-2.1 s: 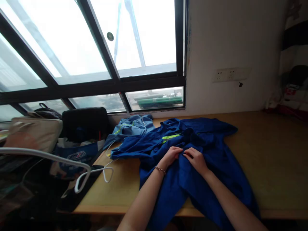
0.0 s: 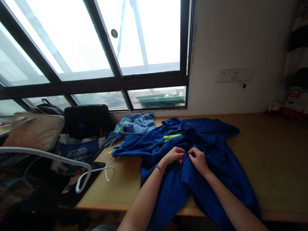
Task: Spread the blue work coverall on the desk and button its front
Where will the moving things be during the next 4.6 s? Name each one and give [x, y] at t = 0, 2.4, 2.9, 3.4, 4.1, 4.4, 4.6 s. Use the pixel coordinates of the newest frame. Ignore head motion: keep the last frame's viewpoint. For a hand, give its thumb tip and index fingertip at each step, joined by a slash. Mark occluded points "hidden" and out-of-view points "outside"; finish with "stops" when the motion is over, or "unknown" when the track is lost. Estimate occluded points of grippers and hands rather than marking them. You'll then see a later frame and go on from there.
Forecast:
left hand: [187, 155]/[187, 155] [185, 151]/[184, 153] [186, 152]/[185, 154] [187, 150]/[188, 155] [188, 156]/[189, 157] [174, 146]/[176, 145] [168, 143]/[167, 137]
right hand: [190, 153]/[189, 155] [187, 154]/[188, 158] [187, 154]/[186, 151] [188, 155]/[190, 156] [194, 148]/[199, 153] [205, 143]/[213, 138] [202, 146]/[207, 142]

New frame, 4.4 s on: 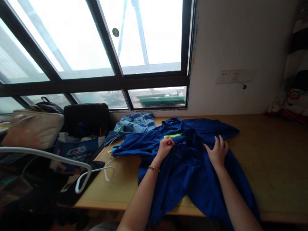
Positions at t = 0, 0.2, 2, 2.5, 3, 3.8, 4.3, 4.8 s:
dark blue work coverall with yellow reflective stripes: [193, 162] [193, 163] [140, 116] [135, 130] stops
left hand: [174, 146]/[176, 145] [168, 143]/[167, 137] [135, 123]/[129, 116] [133, 140]/[126, 138] [171, 153]/[173, 148] [159, 146]/[158, 151] [154, 144]/[154, 148] [138, 140]/[127, 135]
right hand: [206, 143]/[213, 139] [202, 147]/[207, 142] [193, 161]/[186, 155] [194, 158]/[189, 157] [194, 157]/[190, 156] [194, 154]/[197, 162] stops

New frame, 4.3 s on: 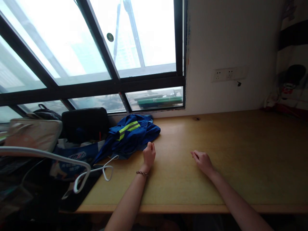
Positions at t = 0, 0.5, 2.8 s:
dark blue work coverall with yellow reflective stripes: [132, 133] [133, 133] [206, 153]
left hand: [153, 145]/[153, 148] [137, 142]/[126, 138] [154, 119]/[148, 117]
right hand: [192, 153]/[194, 159] [192, 154]/[194, 160] [229, 123]/[232, 117]

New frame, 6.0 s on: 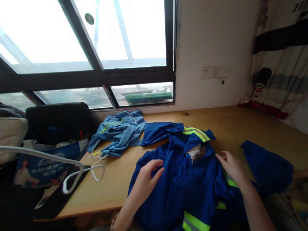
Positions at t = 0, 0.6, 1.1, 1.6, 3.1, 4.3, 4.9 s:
dark blue work coverall with yellow reflective stripes: [187, 180] [190, 167] [187, 171] [190, 166] [189, 166] [183, 163] [182, 165]
left hand: [163, 172]/[164, 165] [136, 177]/[135, 181] [159, 140]/[161, 141] [167, 137]/[168, 136] [165, 136]/[163, 133] [172, 147]/[168, 147] [166, 140]/[162, 141]
right hand: [215, 155]/[215, 154] [202, 123]/[201, 119] [198, 136]/[198, 139] [199, 132]/[196, 132] [190, 121]/[193, 118] [179, 132]/[180, 133] [208, 171]/[208, 165]

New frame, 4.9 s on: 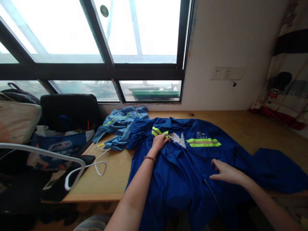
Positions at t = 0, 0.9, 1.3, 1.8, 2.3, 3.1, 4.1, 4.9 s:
left hand: [169, 139]/[166, 140] [170, 138]/[166, 140] [169, 139]/[165, 140] [170, 139]/[166, 141] [169, 137]/[165, 139] [173, 137]/[172, 137] [176, 138]/[175, 140] [175, 138]/[173, 140]
right hand: [212, 176]/[212, 169] [199, 207]/[194, 196] [227, 191]/[229, 197] [180, 158]/[182, 154] [181, 149]/[178, 147] [179, 137]/[176, 135] [177, 140]/[177, 142] [178, 138]/[177, 139]

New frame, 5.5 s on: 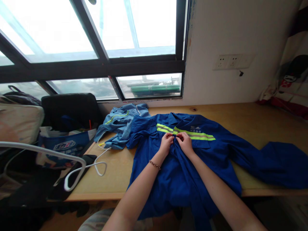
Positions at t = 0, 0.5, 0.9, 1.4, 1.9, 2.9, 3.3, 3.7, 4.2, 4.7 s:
left hand: [175, 137]/[172, 135] [176, 137]/[172, 133] [176, 137]/[171, 127] [176, 134]/[169, 123] [176, 134]/[174, 127] [177, 149]/[175, 147] [177, 149]/[176, 147] [178, 147]/[177, 147] [180, 147]/[179, 147] [178, 146]/[175, 146]
right hand: [177, 137]/[176, 136] [179, 136]/[176, 133] [177, 140]/[177, 140] [177, 152]/[182, 155] [182, 151]/[179, 149] [182, 148]/[177, 146] [182, 146]/[178, 146] [182, 147]/[179, 147] [181, 148]/[182, 151] [181, 146]/[181, 148]

